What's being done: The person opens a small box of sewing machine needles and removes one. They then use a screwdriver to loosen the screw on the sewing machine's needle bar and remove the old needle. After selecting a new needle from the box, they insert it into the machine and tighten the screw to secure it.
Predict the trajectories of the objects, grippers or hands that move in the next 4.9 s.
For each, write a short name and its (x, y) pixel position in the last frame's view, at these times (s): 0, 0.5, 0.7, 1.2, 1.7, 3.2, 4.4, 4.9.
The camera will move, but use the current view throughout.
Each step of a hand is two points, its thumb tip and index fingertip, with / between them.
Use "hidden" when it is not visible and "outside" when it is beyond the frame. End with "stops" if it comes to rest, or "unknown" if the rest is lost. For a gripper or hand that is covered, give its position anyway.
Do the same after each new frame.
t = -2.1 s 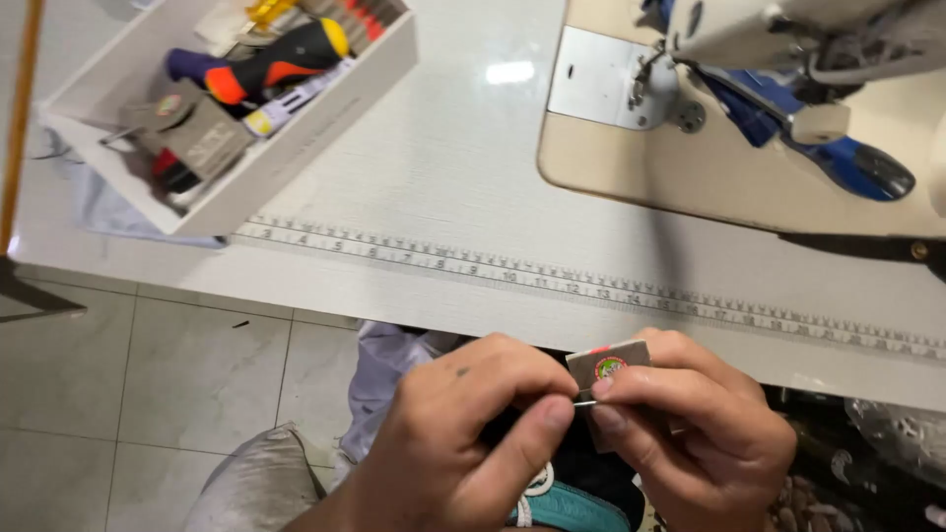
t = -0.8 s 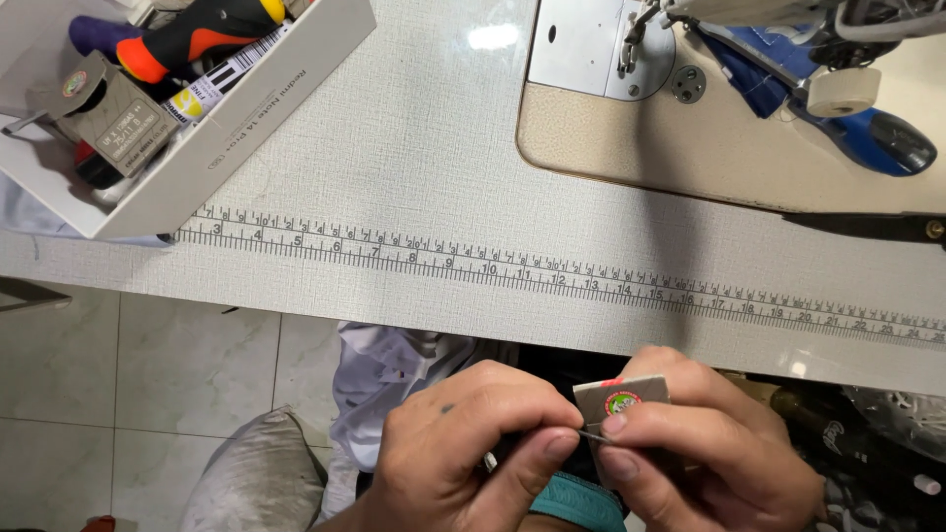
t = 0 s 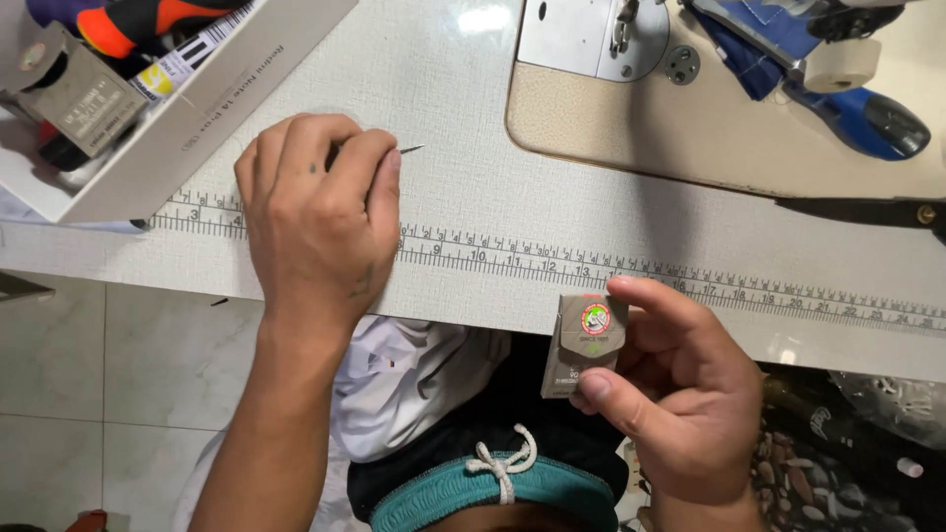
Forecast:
grey needle packet: (588, 346) (569, 345) (560, 373) (576, 337) (82, 7) (26, 26) stops
grey needle packet: (553, 362) hidden hidden hidden (432, 241) (522, 255) (595, 280) (579, 272)
left hand: (389, 149)/(389, 152) (568, 362)/(562, 298) (532, 339)/(553, 348) (538, 360)/(567, 318) outside (485, 232)/(523, 271) (542, 275)/(557, 293) (564, 289)/(557, 213)
right hand: (582, 375)/(620, 289) (569, 395)/(602, 280) (572, 404)/(593, 299) (577, 358)/(594, 296) (439, 257)/(428, 197) (539, 293)/(520, 249) (673, 290)/(580, 233) (597, 302)/(551, 279)

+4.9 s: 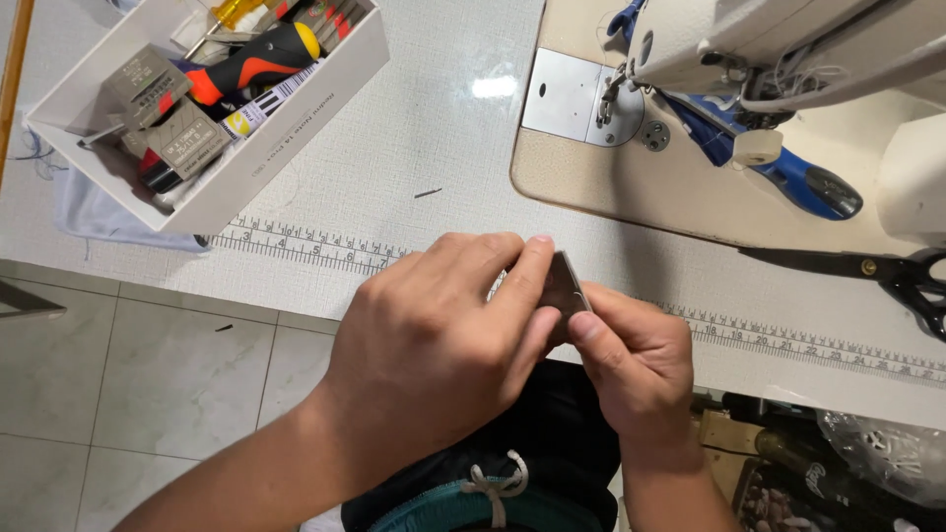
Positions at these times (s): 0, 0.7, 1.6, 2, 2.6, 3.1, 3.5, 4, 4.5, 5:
grey needle packet: (563, 293) (555, 299) (562, 268) (550, 278) (553, 279) (541, 294) (554, 318) (581, 379) (587, 390) (587, 394)
left hand: (550, 304)/(544, 242) (534, 298)/(531, 262) (519, 286)/(537, 252) (494, 239)/(532, 234) (536, 272)/(539, 269) (522, 280)/(533, 298) (531, 302)/(539, 306) (548, 353)/(560, 357) (555, 369)/(564, 370) (553, 373)/(568, 372)
right hand: (578, 320)/(541, 302) (564, 325)/(532, 294) (556, 279)/(546, 251) (556, 283)/(544, 263) (547, 292)/(537, 282) (544, 307)/(532, 293) (557, 330)/(545, 321) (597, 399)/(574, 374) (603, 413)/(578, 389) (601, 414)/(581, 394)

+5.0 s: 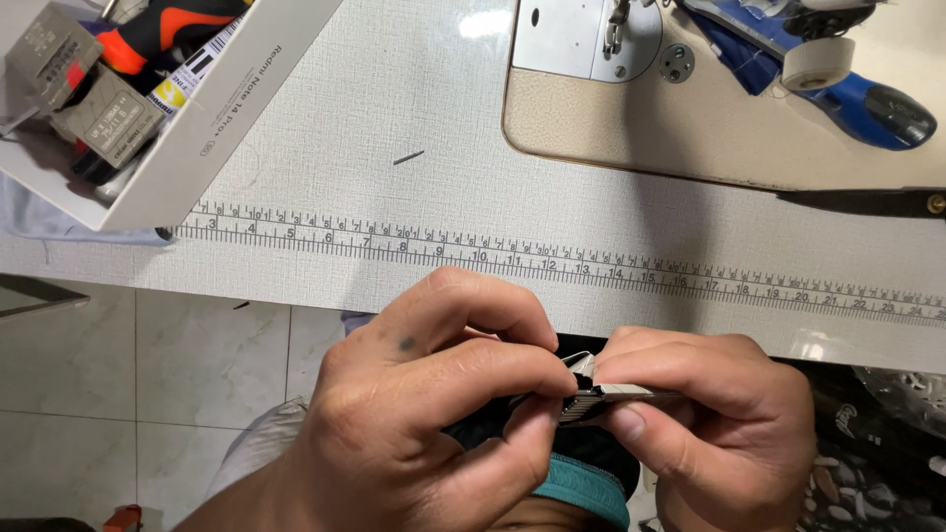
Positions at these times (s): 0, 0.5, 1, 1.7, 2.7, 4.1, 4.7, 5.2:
grey needle packet: (596, 395) (593, 394) (592, 391) (588, 387) (591, 387) (564, 428) (806, 474) (529, 301)
right hand: (614, 413)/(590, 386) (608, 413)/(585, 376) (605, 410)/(583, 374) (604, 408)/(580, 371) (607, 407)/(585, 375) (576, 448)/(576, 418) (865, 424)/(721, 315) (556, 293)/(552, 280)

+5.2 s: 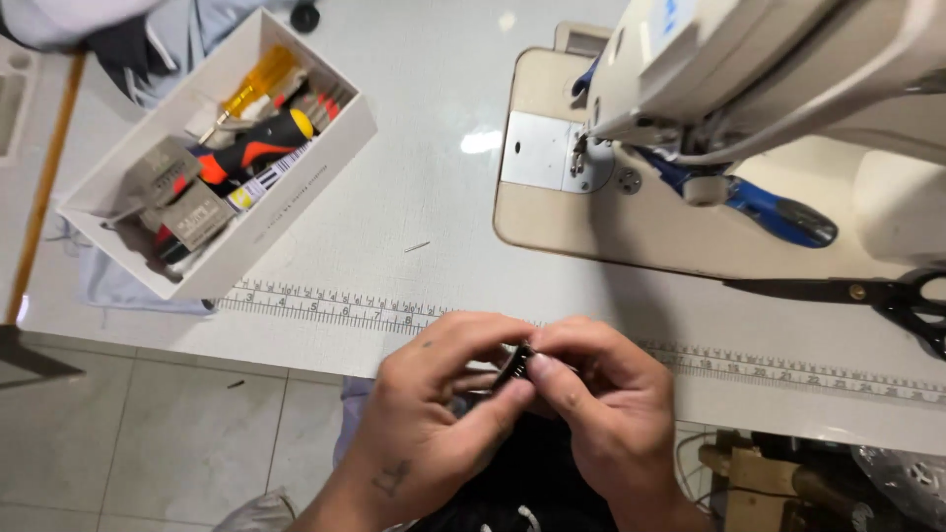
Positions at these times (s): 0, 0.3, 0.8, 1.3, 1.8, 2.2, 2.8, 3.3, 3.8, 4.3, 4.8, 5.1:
grey needle packet: (516, 368) (465, 312) (451, 244) (440, 250) (443, 260) (449, 266) (435, 266) stops
left hand: (525, 386)/(534, 340) (461, 314)/(467, 287) (424, 236)/(438, 231) (419, 232)/(438, 234) (438, 246)/(440, 235) (438, 261)/(449, 248) (431, 272)/(455, 259) (424, 265)/(454, 268) (428, 267)/(455, 274) (428, 266)/(457, 273) stops
right hand: (539, 362)/(536, 351) (490, 298)/(486, 290) (472, 246)/(471, 248) (464, 246)/(466, 251) (464, 254)/(471, 249) (476, 246)/(462, 259) (460, 227)/(451, 256) (449, 226)/(454, 254) (449, 224)/(457, 256) (449, 226)/(459, 254) stops

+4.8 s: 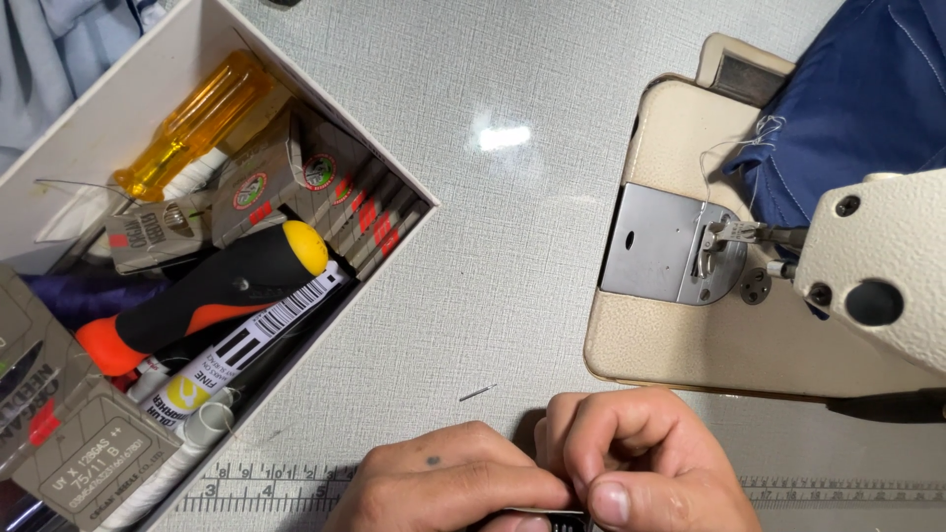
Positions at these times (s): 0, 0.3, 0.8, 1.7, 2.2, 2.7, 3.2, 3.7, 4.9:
grey needle packet: (554, 522) (553, 520) (548, 482) (560, 527) (516, 515) (416, 521) (421, 509) (419, 503) (440, 527)
left hand: (546, 524)/(572, 505) (544, 524)/(573, 494) (521, 479)/(542, 451) outside/(546, 503) outside/(490, 500) (390, 529)/(405, 477) (390, 508)/(407, 477) (388, 505)/(399, 481) outside/(414, 524)
right hand: (601, 493)/(593, 501) (598, 492)/(591, 496) (577, 491)/(574, 451) outside/(573, 503) (565, 508)/(572, 510) (513, 430)/(497, 401) (512, 423)/(501, 396) (509, 421)/(499, 401) (496, 489)/(455, 452)

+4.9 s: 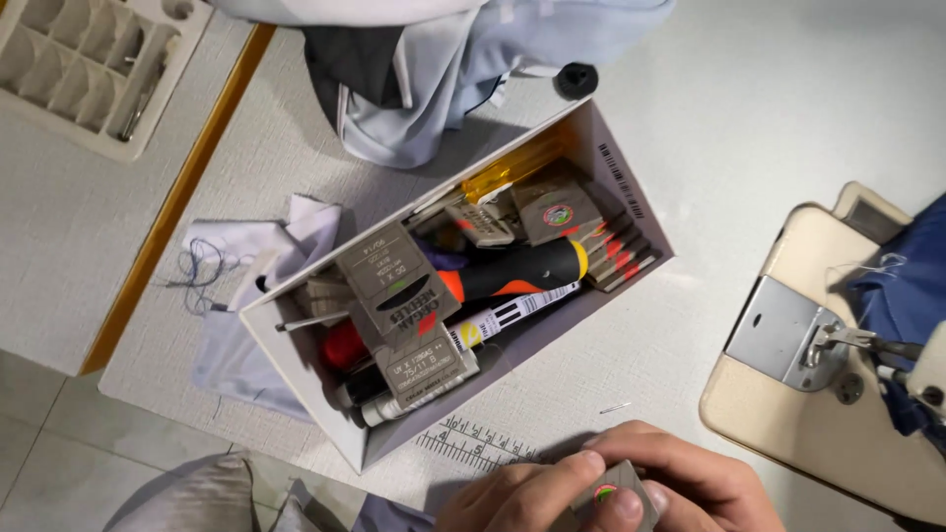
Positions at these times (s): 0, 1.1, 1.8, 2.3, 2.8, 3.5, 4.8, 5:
grey needle packet: (396, 285) (396, 285) hidden hidden hidden (412, 304) (402, 327) (472, 394)
grey needle packet: (613, 499) (474, 362) (588, 170) (571, 161) (551, 151) stops
left hand: (622, 506)/(633, 479) (442, 371)/(472, 346) (539, 166)/(513, 176) (615, 230)/(548, 234) (408, 281)/(495, 137) (329, 318)/(314, 315) (353, 365)/(333, 342) (333, 421)/(212, 281)
right hand: (639, 491)/(586, 458) (628, 228)/(605, 212) (626, 248)/(608, 219) (634, 280)/(634, 250) (637, 285)/(632, 263) (632, 291)/(624, 269) (452, 295)/(422, 272) (531, 377)/(517, 397)

